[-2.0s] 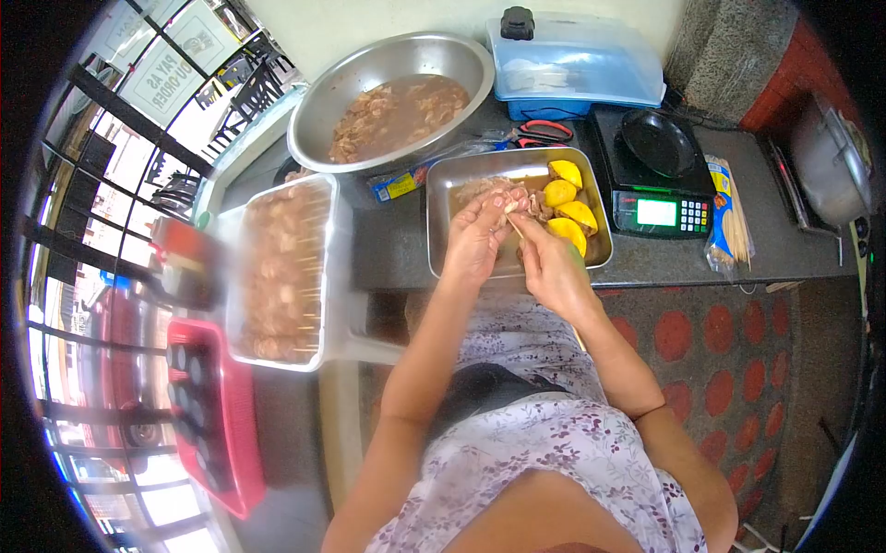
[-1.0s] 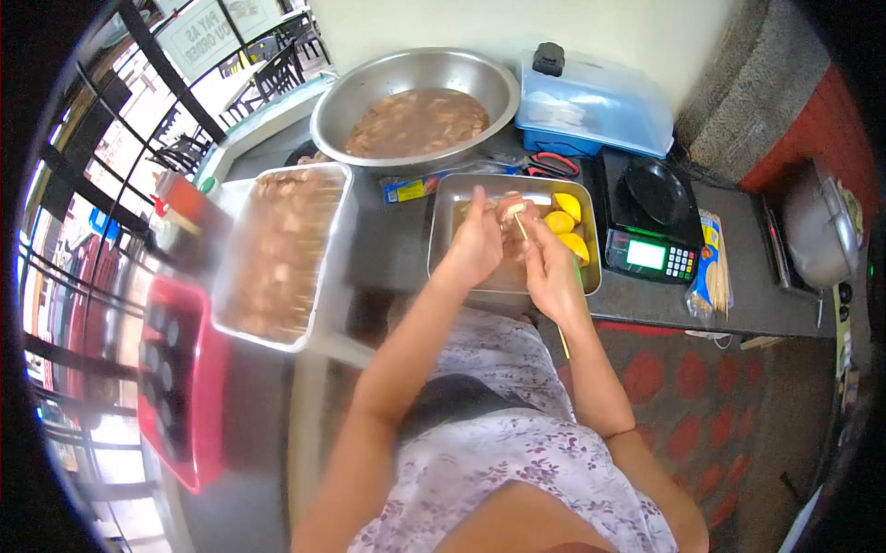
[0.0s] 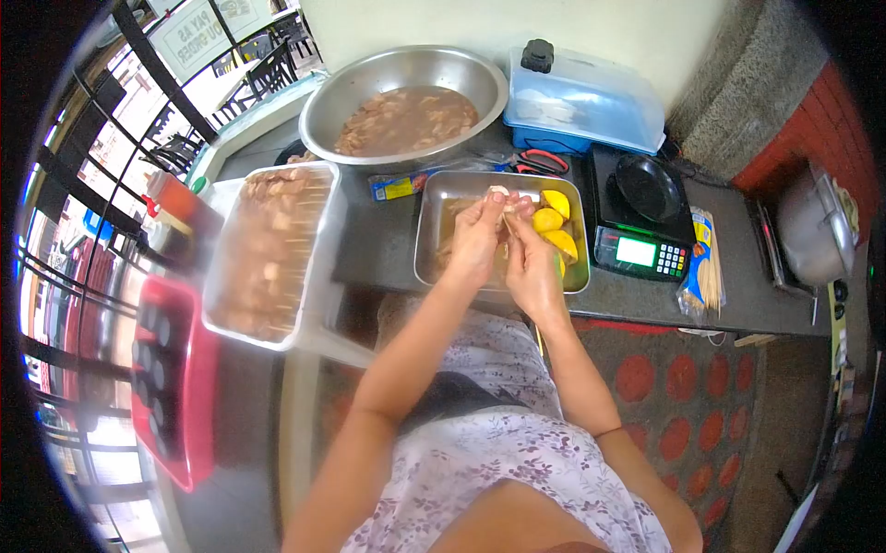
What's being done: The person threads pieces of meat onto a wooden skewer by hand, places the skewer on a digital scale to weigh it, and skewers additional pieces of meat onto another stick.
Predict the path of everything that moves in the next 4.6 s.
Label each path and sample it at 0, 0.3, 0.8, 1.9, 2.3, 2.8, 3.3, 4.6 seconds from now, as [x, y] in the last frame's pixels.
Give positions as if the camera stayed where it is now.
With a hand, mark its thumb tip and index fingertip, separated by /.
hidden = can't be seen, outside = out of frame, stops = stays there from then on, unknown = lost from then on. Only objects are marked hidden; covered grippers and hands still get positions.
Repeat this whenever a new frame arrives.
left hand: [497, 187]/[515, 192] [495, 186]/[514, 192] [493, 187]/[510, 190] [492, 176]/[510, 183] [492, 174]/[511, 180] [498, 176]/[513, 183] [496, 176]/[514, 190] [498, 172]/[515, 166]

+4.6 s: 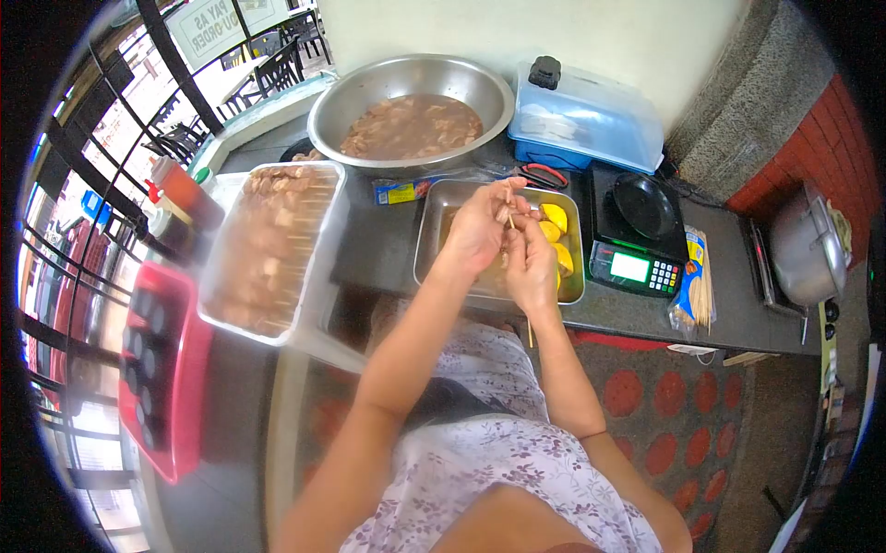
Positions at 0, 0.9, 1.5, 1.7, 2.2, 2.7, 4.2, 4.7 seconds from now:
wooden skewer: [519, 272] [521, 271] [511, 269] [521, 263] [504, 229] [504, 201] [502, 200] [499, 194]
pink meat piece with white fat: [508, 210] [512, 210] [511, 216] [508, 217] [482, 201] [518, 223] stops
left hand: [503, 183]/[519, 178] [508, 184]/[516, 187] [509, 197]/[520, 202] [504, 185]/[516, 189] [477, 175]/[491, 179] [514, 202]/[534, 216] [509, 210]/[522, 218] [512, 214]/[523, 221]
right hand: [513, 227]/[507, 219] [515, 221]/[510, 212] [512, 221]/[509, 210] [509, 223]/[505, 215] [523, 258]/[514, 242] [515, 230]/[512, 228] [519, 244]/[514, 226] [519, 243]/[510, 237]

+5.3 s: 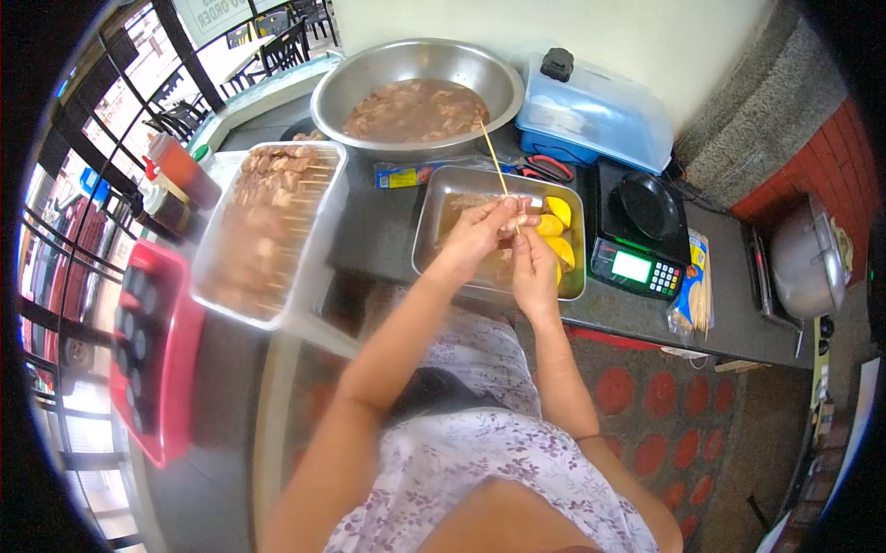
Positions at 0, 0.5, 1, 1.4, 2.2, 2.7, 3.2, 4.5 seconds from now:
wooden skewer: [504, 185] [495, 188] [500, 193] [485, 201] [482, 199] [545, 192] [541, 209] [554, 203]
pink meat piece with white fat: [516, 217] [513, 220] [521, 222] [509, 226] [505, 225] [566, 225] [561, 237] [570, 234]
left hand: [514, 198]/[526, 203] [507, 212]/[520, 207] [486, 209]/[497, 197] [506, 224]/[512, 214] [501, 231]/[504, 215] [473, 210]/[474, 198] [473, 210]/[482, 201] [492, 254]/[496, 246]
right hand: [516, 235]/[509, 226] [521, 235]/[509, 239] [536, 236]/[531, 236] [517, 244]/[516, 241] [511, 245]/[511, 244] [575, 241]/[576, 240] [571, 250]/[572, 245] [579, 244]/[576, 240]

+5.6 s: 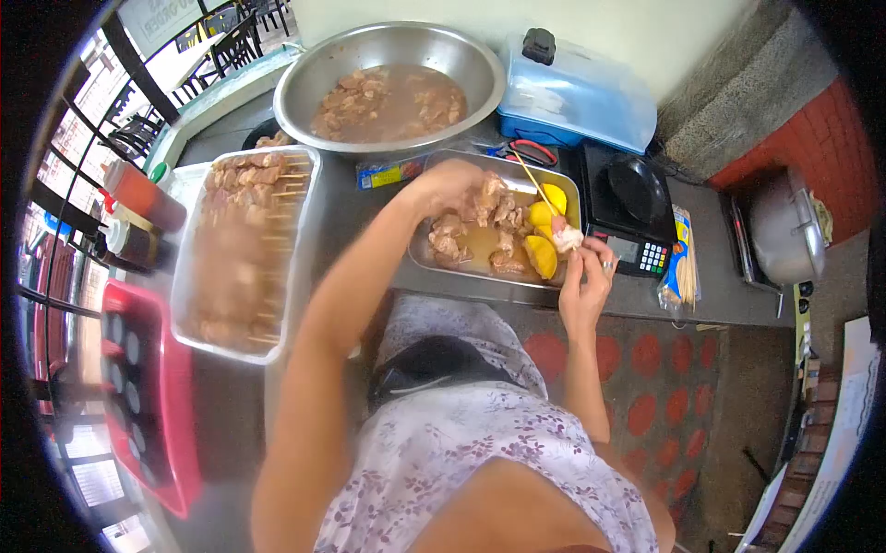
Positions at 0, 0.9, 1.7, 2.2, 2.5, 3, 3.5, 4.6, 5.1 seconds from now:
wooden skewer: [548, 202] [535, 214] [525, 203] [536, 215] [533, 214] [529, 212] [534, 213] [535, 216] [529, 219]
pink meat piece with white fat: [565, 235] [551, 252] [543, 236] hidden hidden hidden hidden hidden hidden
tan marinated meat piece: [485, 194] [503, 145] [501, 149] [531, 173] [536, 182] [510, 161] [518, 171] [519, 177] [518, 187]
left hand: [483, 188]/[485, 186] [518, 158]/[513, 145] [510, 153]/[506, 146] [526, 177]/[526, 157] [533, 188]/[536, 172] [512, 160]/[517, 153] [520, 166]/[519, 160] [523, 171]/[527, 169] [522, 179]/[531, 180]
right hand: [575, 252]/[574, 247] [558, 272]/[559, 268] [531, 218]/[528, 204] [539, 210]/[535, 200] [534, 207]/[533, 210] [534, 221]/[530, 207] [537, 220]/[532, 205] [535, 218]/[532, 205] [532, 223]/[526, 209]

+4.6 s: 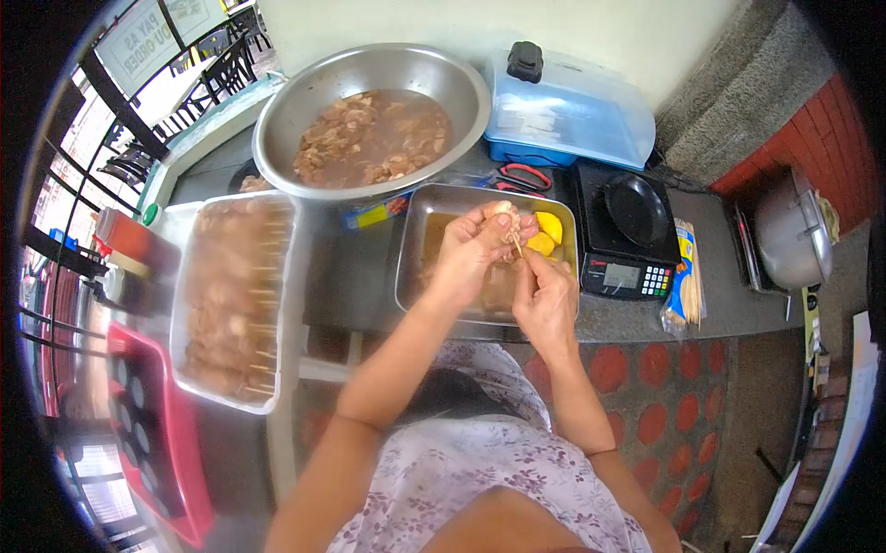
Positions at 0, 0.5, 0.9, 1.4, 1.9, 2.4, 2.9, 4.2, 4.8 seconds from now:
left hand: [508, 211]/[513, 206] [508, 219]/[518, 217] [501, 215]/[515, 218] [490, 200]/[508, 207] [501, 207]/[516, 214] [492, 205]/[514, 213] [493, 201]/[513, 207] [481, 192]/[507, 201] [492, 200]/[511, 204]
right hand: [524, 261]/[520, 246] [521, 265]/[514, 250] [517, 258]/[513, 250] [517, 257]/[516, 262] [515, 254]/[512, 251] [514, 254]/[511, 242] [510, 257]/[508, 245] [510, 247]/[508, 246] [509, 247]/[508, 246]

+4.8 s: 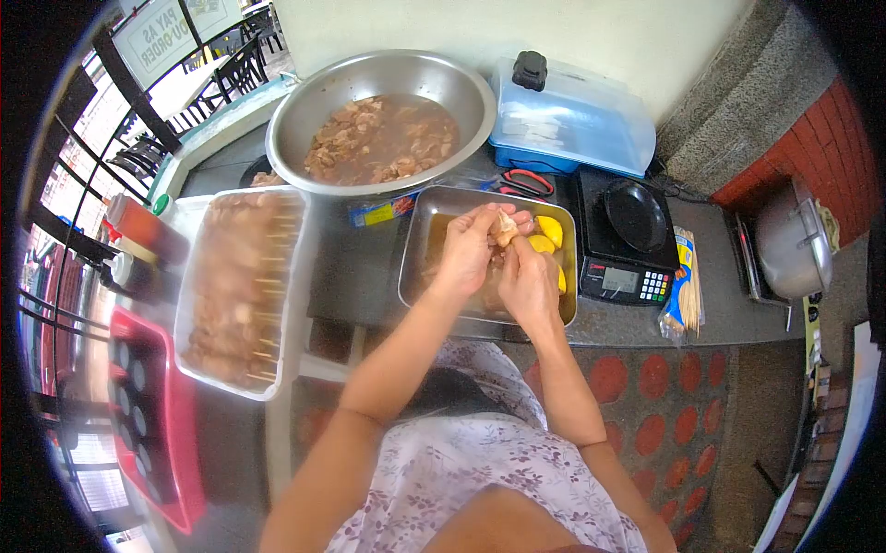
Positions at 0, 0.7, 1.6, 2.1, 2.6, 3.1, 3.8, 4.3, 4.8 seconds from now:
wooden skewer: hidden hidden [515, 255] [508, 241] [514, 239] [501, 219] [503, 210] stops
pink meat piece with white fat: hidden hidden hidden [517, 265] [528, 259] [519, 248] [524, 241] stops
tan marinated meat piece: [504, 227] [504, 228] [509, 237] [487, 199] [490, 201] [502, 219] [509, 219] [508, 214] [504, 209]
left hand: [494, 201]/[513, 206] [494, 200]/[514, 201] [503, 215]/[519, 221] [475, 176]/[493, 179] [476, 174]/[495, 180] [491, 196]/[509, 202] [510, 207]/[523, 217] [502, 196]/[516, 202] [510, 208]/[520, 205]
right hand: [510, 246]/[509, 245] [512, 246]/[510, 245] [508, 245]/[506, 239] [542, 276]/[540, 283] [534, 273]/[531, 275] [524, 260]/[523, 262] [526, 253]/[522, 246] [522, 250]/[517, 255] [522, 252]/[517, 251]

